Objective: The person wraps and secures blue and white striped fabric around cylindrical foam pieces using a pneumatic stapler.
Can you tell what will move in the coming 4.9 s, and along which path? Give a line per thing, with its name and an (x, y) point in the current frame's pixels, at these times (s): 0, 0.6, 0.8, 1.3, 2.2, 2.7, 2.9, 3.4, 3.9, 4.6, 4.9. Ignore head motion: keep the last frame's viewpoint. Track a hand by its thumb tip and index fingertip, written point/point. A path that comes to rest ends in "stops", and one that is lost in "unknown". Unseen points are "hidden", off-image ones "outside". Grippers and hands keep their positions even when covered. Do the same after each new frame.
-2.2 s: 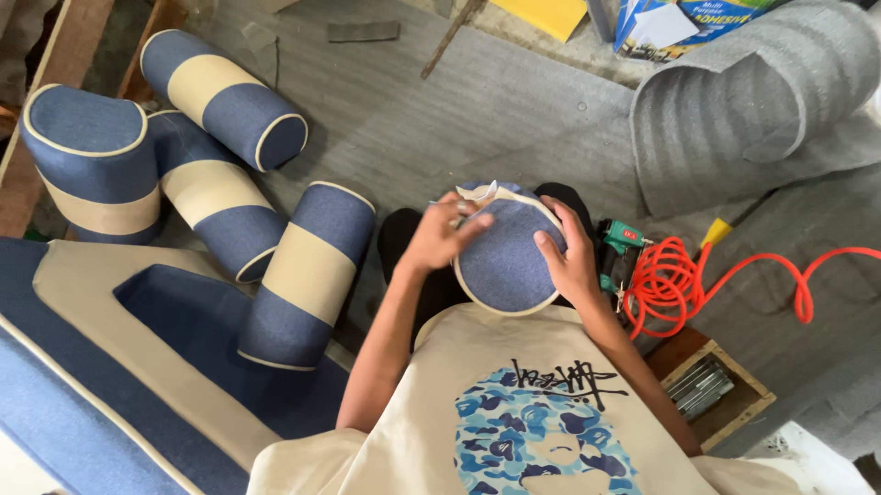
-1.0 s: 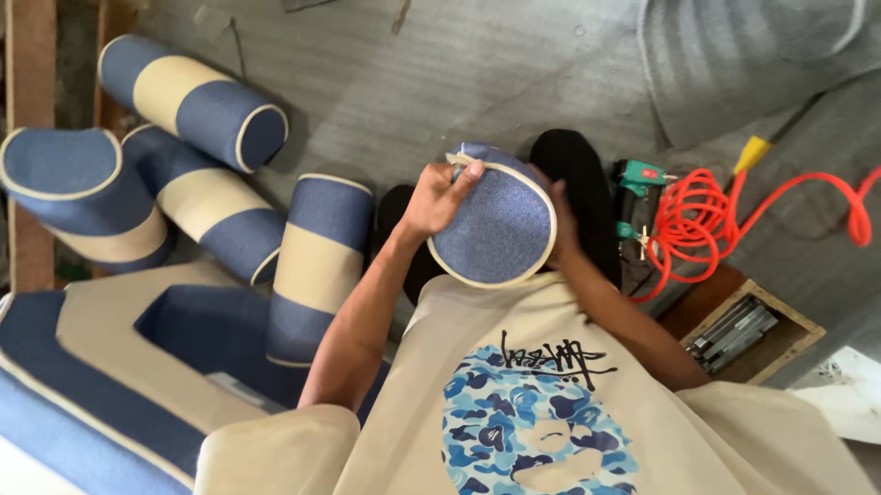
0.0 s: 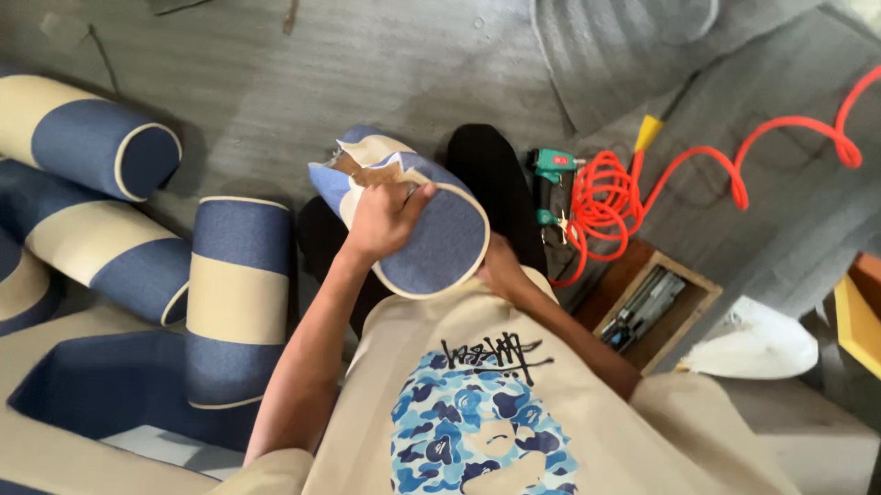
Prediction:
teal pneumatic stapler: (553, 190) (546, 176) (582, 185) (505, 231) (467, 262) (582, 221) (571, 196) (562, 221) stops
orange coiled air hose: (606, 203) (606, 203) (636, 228) (610, 275) (586, 313) (585, 264) (659, 233) (617, 251) stops
left hand: (436, 190)/(414, 209) (456, 213)/(434, 200) (458, 211)/(433, 184) (461, 210)/(449, 196) (437, 202)/(443, 185) (402, 191)/(423, 209) (423, 199)/(425, 204) (456, 206)/(453, 196) (463, 204)/(455, 198) (459, 203)/(455, 197) (460, 200)/(462, 198)
right hand: (477, 233)/(468, 224) (537, 164)/(571, 156) (564, 157)/(579, 152) (515, 222)/(542, 226) (474, 251)/(496, 253) (581, 215)/(592, 223) (563, 211)/(570, 180) (486, 201)/(488, 194) (472, 197)/(476, 192) stops

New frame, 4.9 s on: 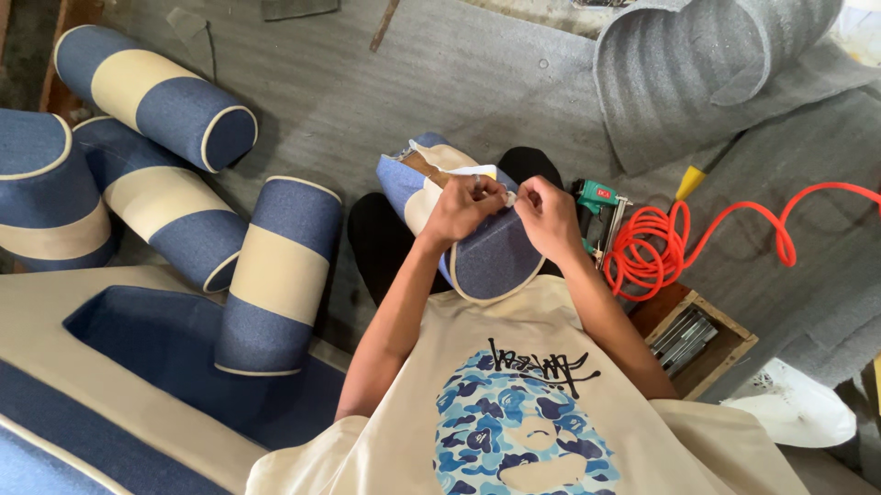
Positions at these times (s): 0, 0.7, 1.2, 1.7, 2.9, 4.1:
left hand: (503, 198)/(506, 197) (500, 206)/(501, 199) (469, 187)/(467, 184) (502, 196)/(500, 194) (491, 195)/(482, 207) (478, 192)/(473, 220)
right hand: (520, 196)/(523, 196) (515, 206)/(519, 201) (517, 203)/(521, 188) (510, 200)/(514, 190) (498, 203)/(502, 195) (525, 219)/(521, 198)

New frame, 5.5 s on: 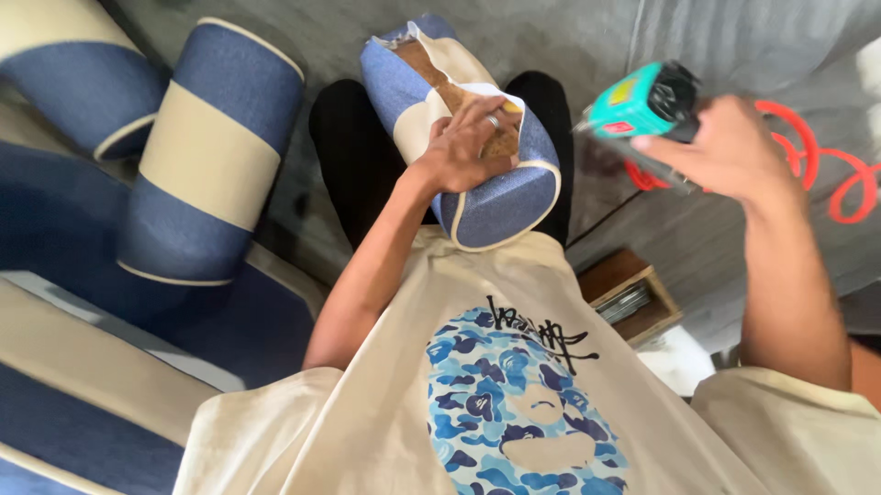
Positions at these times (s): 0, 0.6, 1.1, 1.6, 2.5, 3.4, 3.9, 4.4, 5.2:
blue and cream striped bolster: (461, 135) (456, 136) (479, 136) (497, 155) (485, 135) (488, 136) (496, 116) (486, 128) (495, 112)
teal pneumatic stapler: (647, 121) (584, 138) (637, 162) (672, 204) stops
orange coiled air hose: (785, 154) (734, 180) (742, 215) (767, 267) stops
left hand: (509, 168)/(515, 122) (509, 165)/(524, 123) (471, 133)/(495, 135) (528, 156)/(520, 149) (509, 128)/(503, 122) (529, 143)/(523, 139) (538, 117)/(532, 119) (512, 148)/(500, 151) (495, 129)/(506, 121)
right hand: (642, 150)/(661, 133) (579, 155)/(604, 130) (619, 170)/(633, 168) (587, 113)/(576, 87) (521, 143)/(526, 134) (539, 116)/(545, 121) (554, 104)/(533, 86) (512, 171)/(526, 149) (541, 166)/(543, 178)

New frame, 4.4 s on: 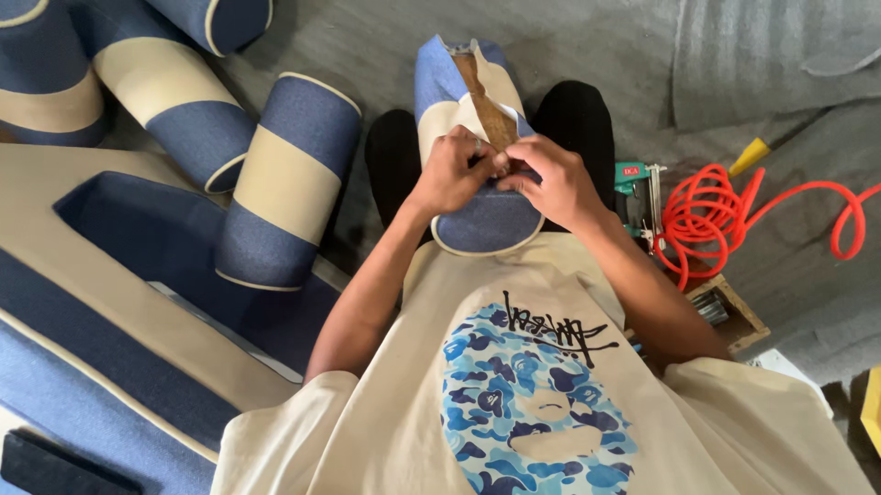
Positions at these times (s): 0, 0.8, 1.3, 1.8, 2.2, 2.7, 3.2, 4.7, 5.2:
blue and cream striped bolster: (476, 144) (489, 135) (499, 116) (505, 67) (509, 74) (495, 69) (488, 83) (481, 49) (458, 93)
teal pneumatic stapler: (637, 199) (637, 199) (637, 199) (637, 199) (637, 199) (670, 221) (682, 179) (675, 138) (675, 138)
orange coiled air hose: (705, 220) (705, 220) (705, 220) (705, 220) (705, 220) (705, 220) (774, 252) (691, 221) (691, 221)
left hand: (502, 161)/(494, 166) (489, 148)/(502, 143) (494, 166)/(501, 133) (474, 71)/(452, 12) (487, 75)/(461, 13) (478, 85)/(453, 12) (489, 103)/(460, 24) (394, 73)/outside (477, 151)/(476, 138)
right hand: (501, 178)/(508, 157) (535, 178)/(540, 190) (555, 148)/(560, 161) (487, 106)/(486, 117) (486, 119)/(491, 118) (655, 228)/(674, 211) (654, 187)/(671, 191) (608, 82)/(631, 58) (517, 97)/(517, 88)

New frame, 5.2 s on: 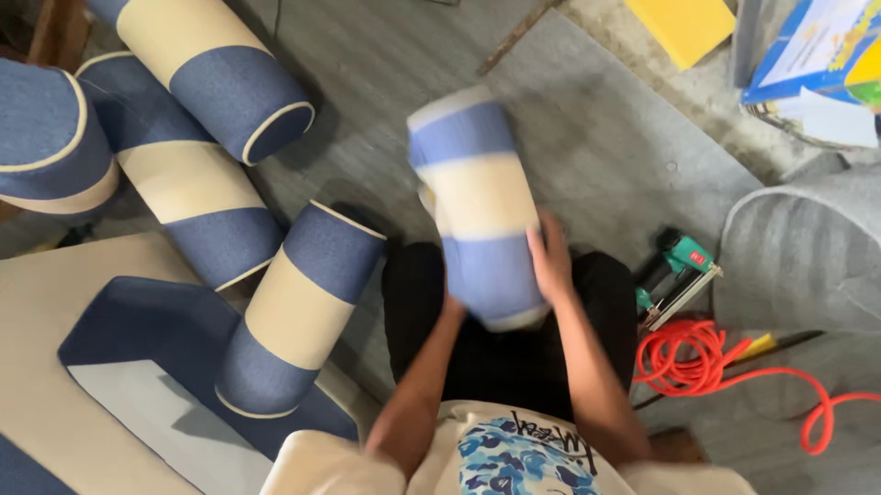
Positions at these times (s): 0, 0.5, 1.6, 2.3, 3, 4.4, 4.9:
blue and cream striped bolster: (479, 206) (503, 216) (494, 201) (490, 216) (493, 213) (525, 187) (540, 203)
teal pneumatic stapler: (674, 278) (674, 278) (674, 278) (678, 181) (498, 119) (654, 167) (654, 167)
orange coiled air hose: (684, 357) (684, 357) (684, 357) (693, 301) (636, 212) (720, 269) (720, 269)
left hand: (491, 256)/(491, 243) (465, 137)/(475, 155) (473, 125)/(480, 144) (471, 131)/(480, 147) (472, 130)/(481, 146) (488, 141)/(498, 176) (512, 150)/(510, 178)
right hand: (535, 227)/(535, 214) (516, 210)/(546, 182) (589, 184)/(602, 160) (624, 177)/(637, 177) (491, 144)/(516, 118) (555, 154)/(574, 118) (593, 182)/(599, 152)

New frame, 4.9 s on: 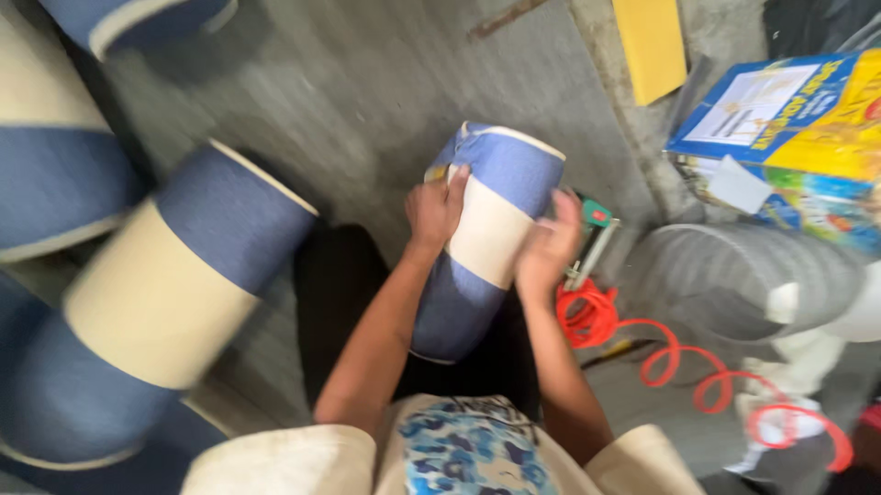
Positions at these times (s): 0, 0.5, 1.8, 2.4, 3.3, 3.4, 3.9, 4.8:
blue and cream striped bolster: (482, 237) (471, 232) (463, 237) (490, 235) (508, 236) (514, 237) (505, 234) (508, 216)
teal pneumatic stapler: (589, 237) (572, 231) (507, 231) (628, 240) stops
orange coiled air hose: (588, 313) (588, 313) (603, 292) (682, 307) (665, 312) stops
left hand: (469, 173)/(455, 198) (514, 182)/(491, 191) (503, 176)/(488, 140) (468, 220)/(467, 197) (460, 258)/(449, 254) (458, 254)/(453, 262) (453, 245)/(451, 276) (453, 241)/(457, 266)
right hand: (537, 231)/(552, 206) (547, 233)/(575, 205) (501, 254)/(522, 246) (614, 228)/(633, 200) (562, 181)/(592, 153) (557, 176)/(588, 147) (546, 169)/(574, 141) (473, 244)/(484, 213)

